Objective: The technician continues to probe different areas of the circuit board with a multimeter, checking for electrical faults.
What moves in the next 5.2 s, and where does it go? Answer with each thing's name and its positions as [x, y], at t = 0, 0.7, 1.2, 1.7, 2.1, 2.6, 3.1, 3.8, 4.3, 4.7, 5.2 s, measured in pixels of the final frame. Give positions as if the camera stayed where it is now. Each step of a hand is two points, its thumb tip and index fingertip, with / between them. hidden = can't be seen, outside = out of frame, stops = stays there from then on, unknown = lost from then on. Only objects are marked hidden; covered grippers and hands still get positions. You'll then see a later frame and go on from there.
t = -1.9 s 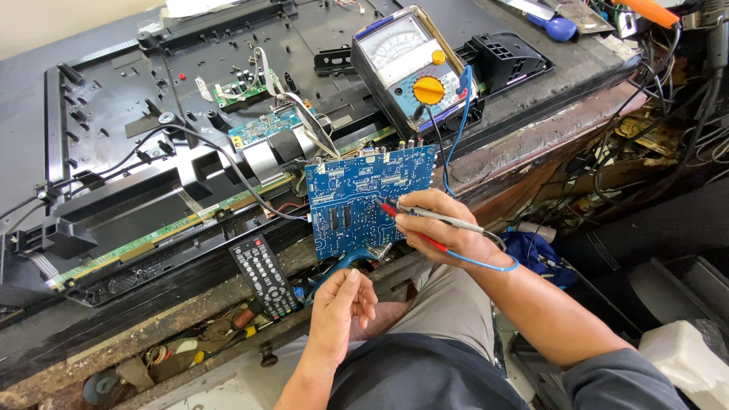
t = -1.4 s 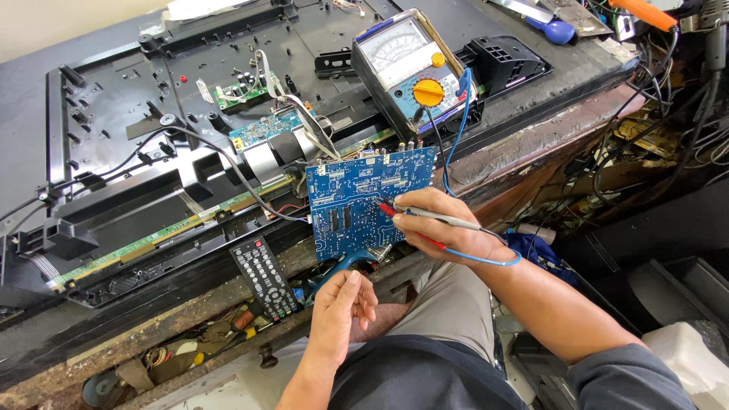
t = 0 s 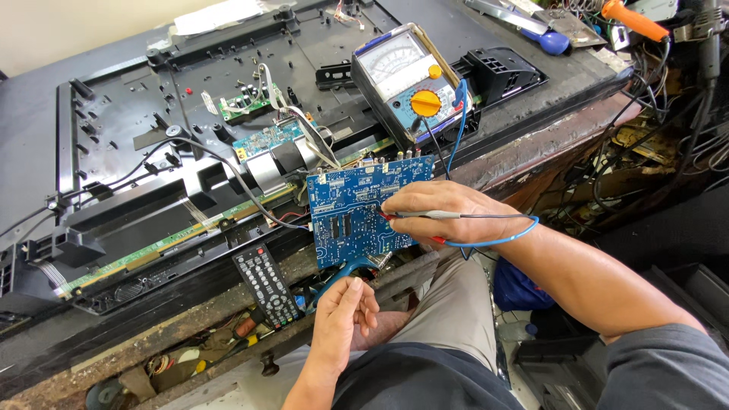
red multimeter probe with blue lead: [415, 230] [415, 227] [414, 226] [413, 222] [413, 221] stops
grey multimeter probe with black lead: [426, 214] [426, 211] [425, 210] [423, 206] [421, 204] [420, 202] [421, 203] [419, 201] stops
left hand: [360, 281]/[373, 299] [360, 290]/[368, 303] [258, 285]/[226, 279] [266, 275]/[242, 269] [266, 274]/[246, 267] [269, 268]/[247, 262] [272, 264]/[260, 259] [280, 264]/[272, 249] [291, 260]/[286, 250] [299, 258]/[291, 251] [295, 250]/[275, 257]
right hand: [401, 234]/[395, 223] [403, 234]/[396, 221] [401, 232]/[392, 220] [403, 227]/[392, 219] [408, 225]/[392, 218] [410, 224]/[397, 220] [420, 232]/[393, 220] [408, 219]/[399, 218] stops

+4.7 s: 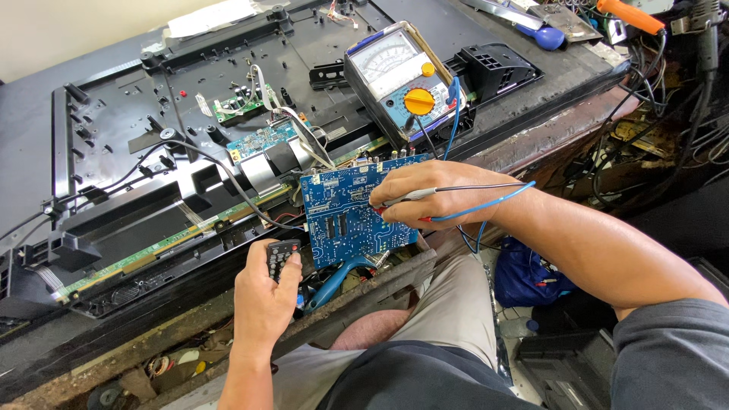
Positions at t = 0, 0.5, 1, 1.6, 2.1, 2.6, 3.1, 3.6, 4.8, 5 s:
black remote control: [276, 285] [264, 287] [199, 276] [204, 275] [203, 282] [205, 280] [205, 280] [205, 280] [203, 277] [202, 274]
left hand: [294, 259]/[287, 252] [290, 251]/[271, 258] [284, 229]/[263, 228] [288, 228]/[267, 226] [293, 239]/[270, 238] [295, 238]/[272, 236] [294, 235]/[272, 234] [294, 235]/[273, 235] [291, 232]/[272, 231] [290, 230]/[273, 229]

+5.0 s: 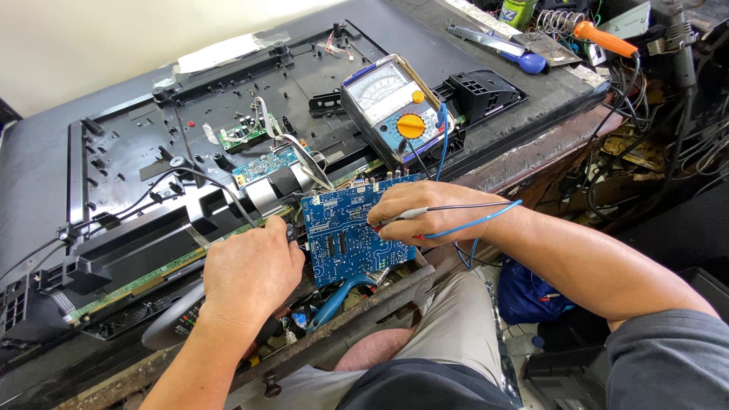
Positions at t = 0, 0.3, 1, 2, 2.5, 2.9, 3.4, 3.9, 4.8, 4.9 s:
black remote control: [207, 293] [208, 290] [207, 283] [207, 280] [207, 279] [207, 280] [207, 280] [208, 281] [278, 303] [276, 301]
left hand: [290, 248]/[274, 248] [287, 245]/[271, 243] [287, 239]/[272, 232] [289, 240]/[271, 233] [290, 235]/[272, 232] [290, 234]/[272, 231] [289, 235]/[272, 231] [293, 239]/[274, 234] [301, 276]/[285, 284] [298, 272]/[281, 285]

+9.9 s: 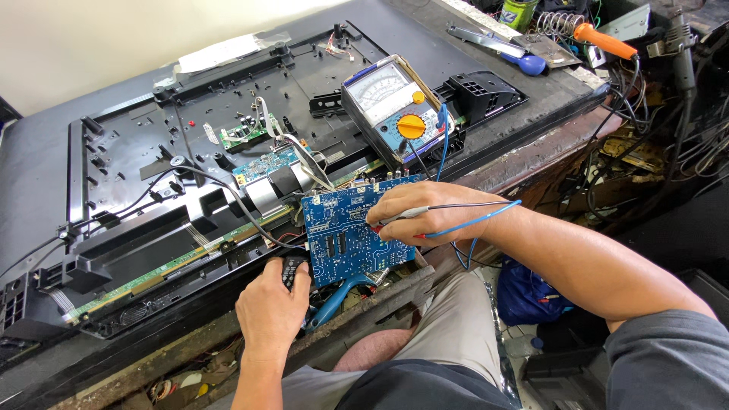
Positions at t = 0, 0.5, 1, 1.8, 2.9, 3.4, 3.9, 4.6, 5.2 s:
red multimeter probe with blue lead: [400, 231] [400, 231] [400, 230] [399, 232] [445, 352] [469, 270] [416, 258] [414, 259] [409, 250]
grey multimeter probe with black lead: [407, 214] [407, 214] [407, 213] [407, 214] [382, 302] [346, 334] [352, 298] [347, 289] [348, 288]
left hand: [302, 267]/[288, 277] [301, 271]/[285, 275] [288, 273]/[278, 268] [271, 288]/[230, 290] [362, 302]/[363, 282] [358, 291]/[359, 277] [364, 277]/[358, 269] [354, 264]/[351, 259] [355, 264]/[354, 259]
right hand: [392, 236]/[382, 235] [389, 236]/[383, 235] [391, 235]/[382, 233] [389, 236]/[381, 235] [431, 382]/[418, 360] [447, 282]/[450, 268] [409, 263]/[405, 252] [404, 262]/[402, 251] [399, 254]/[396, 242]

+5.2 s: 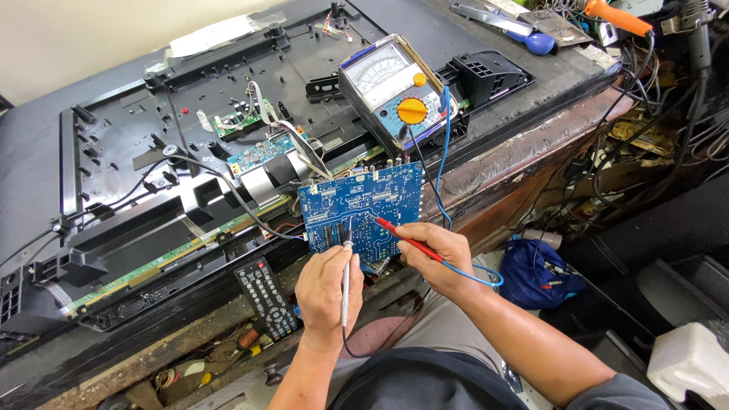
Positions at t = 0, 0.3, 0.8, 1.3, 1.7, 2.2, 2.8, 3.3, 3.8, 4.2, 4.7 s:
grey multimeter probe with black lead: [346, 279] [347, 279] [348, 280] [349, 279] [347, 280] [347, 278] [349, 280] [348, 280] [347, 279] [345, 310] [347, 307]
left hand: [353, 255]/[352, 250] [354, 254]/[353, 249] [356, 255]/[354, 250] [355, 255]/[354, 250] [356, 258]/[350, 251] [356, 258]/[350, 251] [357, 258]/[351, 250] [357, 259]/[351, 251] [357, 258]/[349, 251] [353, 288]/[348, 284] [354, 286]/[350, 283]

